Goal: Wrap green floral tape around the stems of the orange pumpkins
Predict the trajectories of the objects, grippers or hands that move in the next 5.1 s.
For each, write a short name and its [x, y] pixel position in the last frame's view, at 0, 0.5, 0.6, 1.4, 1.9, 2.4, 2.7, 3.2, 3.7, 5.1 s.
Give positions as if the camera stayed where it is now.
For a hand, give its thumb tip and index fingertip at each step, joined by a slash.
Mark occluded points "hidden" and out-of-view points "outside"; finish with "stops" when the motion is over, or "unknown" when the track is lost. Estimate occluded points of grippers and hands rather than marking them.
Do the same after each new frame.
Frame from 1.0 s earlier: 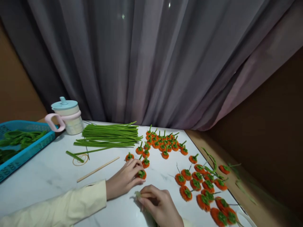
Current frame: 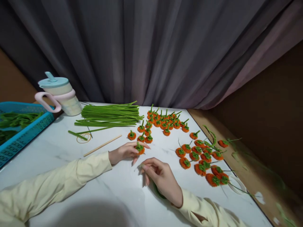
orange pumpkin with green stem: [140, 149] [139, 154] [138, 155] [138, 162] [138, 166] [138, 173] stops
left hand: [139, 152]/[150, 149] [143, 160]/[142, 155] [143, 162]/[140, 156] [142, 170]/[143, 161] [142, 176]/[143, 164] [140, 181]/[142, 167] [140, 179]/[143, 165] [140, 177]/[144, 169] stops
right hand: [143, 164]/[142, 168] [146, 162]/[147, 165] [147, 161]/[147, 164] [144, 162]/[145, 164] [142, 166]/[144, 167] [143, 171]/[144, 168] stops

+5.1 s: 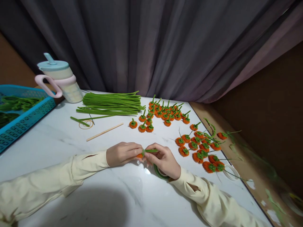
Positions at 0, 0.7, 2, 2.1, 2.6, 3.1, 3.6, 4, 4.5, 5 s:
roll of green floral tape: [162, 170] [161, 163] [163, 160] [162, 160] hidden hidden hidden hidden hidden hidden
left hand: [140, 159]/[145, 154] [144, 156]/[141, 153] [142, 164]/[140, 161] [143, 164]/[140, 159] [141, 162]/[143, 158] [142, 161]/[141, 156] [140, 162]/[142, 156] [140, 162]/[145, 160] [140, 161]/[144, 161] [143, 162]/[141, 161]
right hand: [145, 154]/[146, 154] [146, 157]/[144, 155] [149, 168]/[144, 162] [149, 166]/[145, 161] [150, 164]/[144, 158] [147, 164]/[145, 164] [152, 164]/[144, 161] stops

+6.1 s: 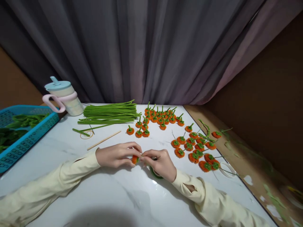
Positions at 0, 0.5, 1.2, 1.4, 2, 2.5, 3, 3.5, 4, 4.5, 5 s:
roll of green floral tape: [158, 171] [158, 172] [157, 173] [157, 168] [158, 167] [157, 166] [157, 166] [157, 167] [156, 165] stops
left hand: [135, 162]/[142, 160] [136, 157]/[139, 155] [131, 155]/[142, 155] [131, 155]/[142, 156] [133, 159]/[144, 160] [131, 158]/[144, 160] [136, 160]/[143, 161] [136, 162]/[142, 161] [132, 161]/[143, 157] stops
right hand: [142, 157]/[140, 159] [142, 161]/[144, 158] [144, 153]/[142, 155] [145, 151]/[144, 149] [142, 156]/[144, 154] [142, 155]/[143, 153] [141, 156]/[144, 157] stops

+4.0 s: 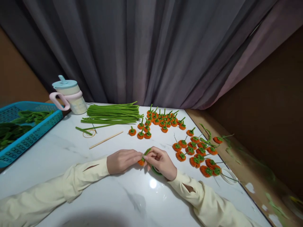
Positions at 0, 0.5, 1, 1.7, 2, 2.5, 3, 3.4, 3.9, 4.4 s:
orange pumpkin with green stem: [142, 161] [141, 161] [141, 161] [142, 162] [141, 162] [140, 166] [140, 169] [141, 168] stops
left hand: [134, 162]/[145, 158] [135, 161]/[145, 158] [134, 161]/[145, 158] [134, 162]/[144, 158] [135, 161]/[143, 159] [137, 165]/[142, 165] [137, 168]/[142, 169] [137, 167]/[141, 168] [139, 164]/[142, 165] [136, 165]/[143, 163]
right hand: [144, 156]/[147, 158] [144, 157]/[146, 159] [144, 158]/[146, 159] [144, 157]/[146, 159] [143, 157]/[146, 160] [143, 163]/[143, 155] [143, 165]/[143, 166] [144, 164]/[144, 162] [142, 162]/[144, 160] [143, 161]/[145, 159]

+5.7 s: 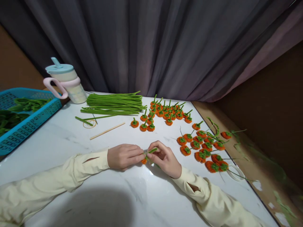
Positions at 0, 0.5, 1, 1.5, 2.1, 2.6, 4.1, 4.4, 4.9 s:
left hand: [137, 161]/[147, 158] [138, 164]/[146, 162] [140, 164]/[143, 163] [136, 164]/[147, 162] [138, 160]/[147, 158] [138, 161]/[147, 157] [143, 157]/[143, 158] [141, 158]/[142, 160] [140, 158]/[142, 161]
right hand: [147, 154]/[150, 153] [147, 156]/[147, 156] [145, 159]/[146, 158] [146, 161]/[147, 159] [147, 158]/[147, 157] [147, 160]/[147, 157] [152, 159]/[148, 161] [151, 162]/[145, 162] [149, 164]/[146, 165]

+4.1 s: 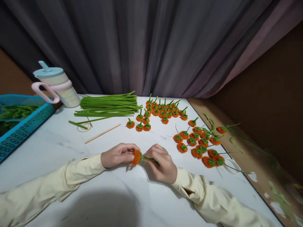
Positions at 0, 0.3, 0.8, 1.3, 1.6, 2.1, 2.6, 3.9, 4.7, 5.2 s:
orange pumpkin with green stem: [137, 158] [135, 159] [135, 160] [135, 160] [135, 160] [136, 159] [137, 154] [135, 163] [135, 157] [135, 164]
roll of green floral tape: hidden hidden [159, 155] [158, 156] [157, 156] hidden hidden hidden [161, 156] [158, 165]
left hand: [137, 157]/[139, 158] [135, 159]/[138, 160] [134, 159]/[138, 161] [135, 159]/[137, 162] [135, 160]/[137, 161] [136, 158]/[138, 161] [137, 153]/[138, 157] [139, 170]/[137, 165] [142, 151]/[139, 154] [134, 171]/[141, 166]
right hand: [148, 159]/[144, 161] [146, 162]/[140, 163] [144, 164]/[141, 165] [148, 164]/[143, 165] [148, 163]/[142, 162] [149, 162]/[142, 163] [147, 160]/[141, 159] [139, 165]/[141, 166] [144, 163]/[139, 165] [141, 165]/[141, 167]

